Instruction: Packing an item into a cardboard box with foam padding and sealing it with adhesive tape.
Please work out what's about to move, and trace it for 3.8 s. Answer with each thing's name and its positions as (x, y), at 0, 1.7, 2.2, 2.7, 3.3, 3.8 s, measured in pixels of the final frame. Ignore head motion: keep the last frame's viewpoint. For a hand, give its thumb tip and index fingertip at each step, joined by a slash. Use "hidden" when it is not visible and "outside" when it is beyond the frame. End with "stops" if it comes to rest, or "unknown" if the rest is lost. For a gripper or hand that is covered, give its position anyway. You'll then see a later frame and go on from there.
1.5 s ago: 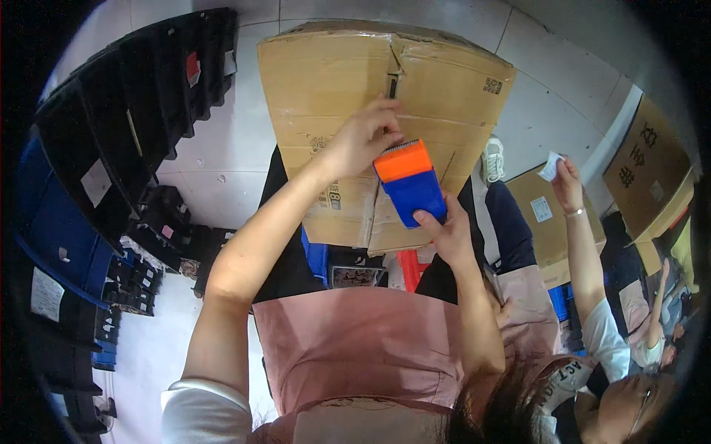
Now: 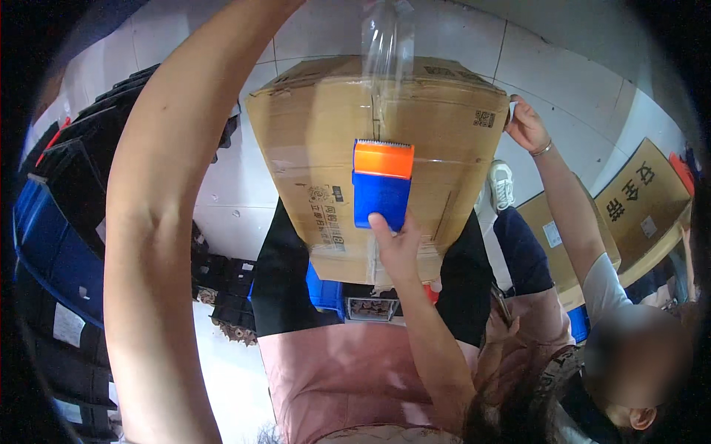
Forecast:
large printed cardboard box: (375, 161) (371, 153) (373, 158) (381, 169) (375, 180) (380, 172)
blue and orange tape dispenser: (382, 183) (395, 185) (394, 181) (387, 242) (384, 289) (385, 279)
left hand: outside (318, 142)/(260, 133) (326, 138)/(260, 140) (335, 134)/(284, 118) (340, 142)/(277, 121) (420, 201)/(438, 164)
right hand: (373, 216)/(381, 202) (378, 218)/(390, 205) (381, 208)/(387, 203) (377, 264)/(382, 256) (379, 305)/(381, 302) (379, 298)/(381, 295)

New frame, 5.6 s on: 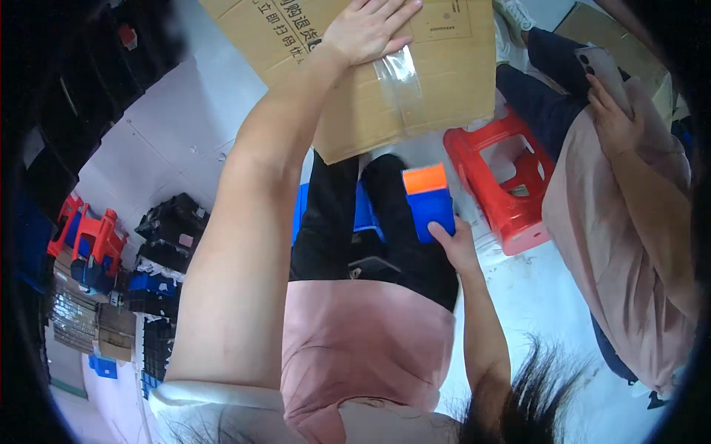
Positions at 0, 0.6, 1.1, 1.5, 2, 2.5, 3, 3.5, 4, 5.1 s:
large printed cardboard box: hidden (364, 64) (364, 3) stops
blue and orange tape dispenser: (429, 202) (426, 196) (418, 201) (405, 155) (403, 173) (429, 214) (438, 217) (432, 230) (405, 293) (394, 304)
right hand: (429, 223)/(430, 216) (428, 222)/(428, 211) (422, 218)/(421, 212) (401, 152)/(405, 156) (399, 168)/(407, 175) (429, 219)/(427, 219) (439, 227)/(437, 226) (427, 256)/(429, 245) (401, 322)/(418, 305) (385, 333)/(397, 317)

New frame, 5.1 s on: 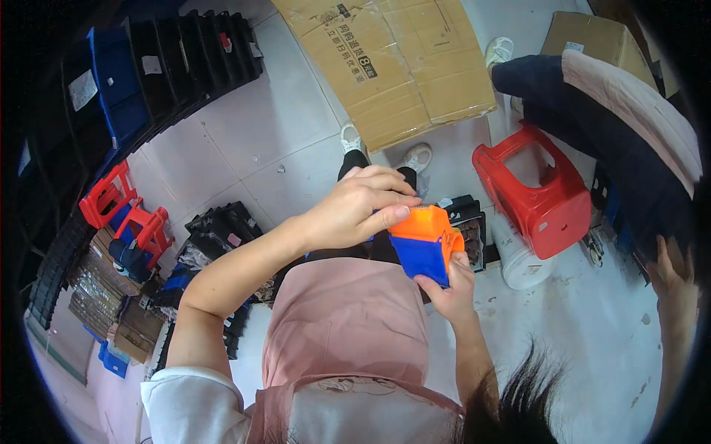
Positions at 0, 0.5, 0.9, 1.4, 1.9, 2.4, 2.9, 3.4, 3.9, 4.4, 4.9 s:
large printed cardboard box: (389, 53) (389, 53) (389, 53) (389, 53) (389, 53) (389, 53) (389, 53) (389, 53) (389, 53) (382, 31) (386, 36)
blue and orange tape dispenser: (425, 243) (415, 238) (417, 233) (368, 57) outside outside outside outside outside outside outside
left hand: (405, 212)/(411, 202) (375, 154)/(394, 178) (401, 165)/(410, 177) (336, 12)/(336, 20) (231, 15)/(235, 17) (254, 11)/(258, 16) (248, 12)/(250, 16) (257, 21)/(261, 24) (276, 14)/(284, 25) outside/(275, 12) (265, 3)/(273, 16)
right hand: (418, 278)/(428, 256) (413, 281)/(425, 256) (423, 288)/(439, 250) (384, 85)/(396, 63) outside outside outside outside outside outside outside

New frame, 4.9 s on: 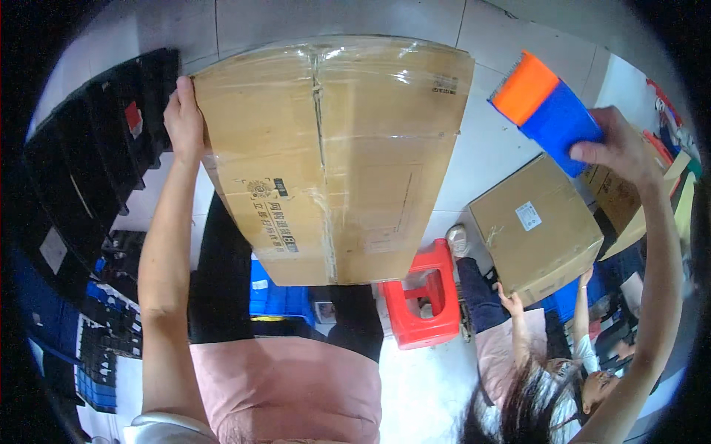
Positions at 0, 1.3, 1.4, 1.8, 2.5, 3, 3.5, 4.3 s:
large printed cardboard box: (331, 161) (333, 161) (328, 160) (321, 158) (321, 158) (349, 133) (334, 133) (335, 137)
blue and orange tape dispenser: (547, 112) (552, 106) (544, 96) (493, 81) (461, 167) (475, 227) (428, 269) (384, 310)
left hand: (182, 79)/(196, 87) (184, 86)/(191, 92) (182, 86)/(188, 90) (436, 127)/(455, 83) (475, 83)/(455, 64) (487, 22)/(470, 24) outside outside/(180, 3)
right hand: (574, 157)/(568, 131) (561, 109)/(577, 118) (547, 97)/(564, 104) (475, 67)/(494, 60) (467, 167)/(463, 178) (476, 241)/(470, 239) (432, 295)/(428, 288) (385, 331)/(383, 329)

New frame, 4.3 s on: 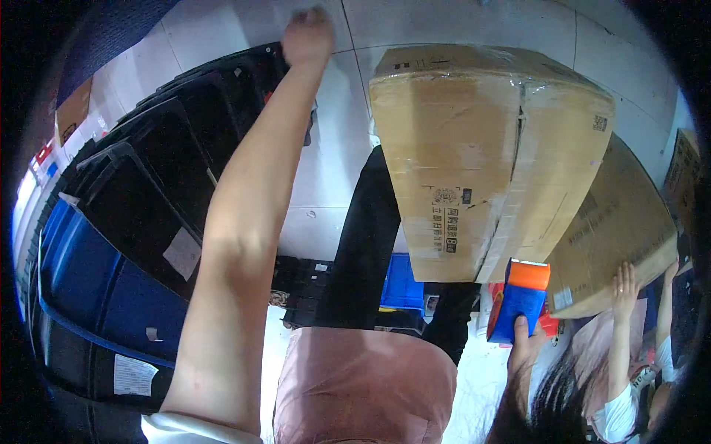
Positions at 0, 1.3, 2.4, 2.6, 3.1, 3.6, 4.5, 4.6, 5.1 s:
large printed cardboard box: (489, 161) (493, 200) (478, 187) (478, 187) (478, 187) (478, 187) (471, 166) (469, 166) (476, 175)
blue and orange tape dispenser: (520, 300) (455, 325) (414, 342) (410, 330) (507, 293) (471, 285) (630, 203) (622, 190) (607, 162)
left hand: (331, 7)/(319, 16) (570, 160)/(569, 126) (409, 321)/(407, 314) (389, 286)/(390, 282) (326, 158)/(331, 158) (379, 128)/(382, 130) (369, 141)/(379, 131) (371, 139)/(371, 129) (568, 190)/(580, 158)
right hand: (522, 315)/(515, 314) (441, 348)/(462, 333) (416, 359)/(423, 343) (414, 346)/(416, 327) (512, 334)/(542, 304) (472, 349)/(512, 329) (634, 210)/(644, 200) (622, 193)/(632, 183) (594, 162)/(597, 158)

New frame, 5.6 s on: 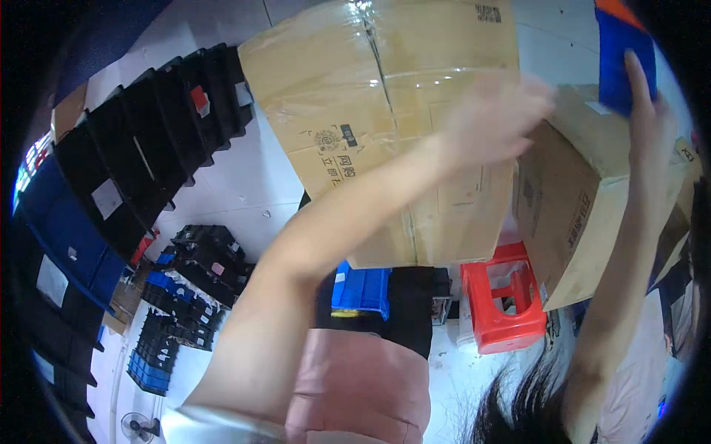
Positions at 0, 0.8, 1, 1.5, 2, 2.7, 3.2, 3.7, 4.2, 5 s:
large printed cardboard box: (394, 122) (394, 122) (394, 122) (447, 139) (367, 154) (355, 140) (355, 140) (355, 140) (355, 140) (355, 159)
blue and orange tape dispenser: (624, 55) (462, 312) (486, 286) (519, 264) (392, 306) (431, 330) (357, 313) (388, 412) (306, 311) (530, 324)
left hand: (518, 131)/(528, 92) (415, 290)/(414, 262) (348, 225)/(322, 213) (376, 231)/(363, 219) (267, 193)/(251, 184) (398, 369)/(407, 339) (336, 274)/(335, 272) (241, 116)/(243, 122) (267, 85)/(272, 91) (250, 102)/(270, 103)
right hand: (626, 62)/(634, 77) (466, 343)/(479, 322) (486, 312)/(496, 293) (520, 283)/(522, 265) (388, 331)/(399, 317) (426, 359)/(446, 344) (366, 338)/(377, 321) outside/(412, 435) (256, 376)/(344, 361) (528, 352)/(543, 338)

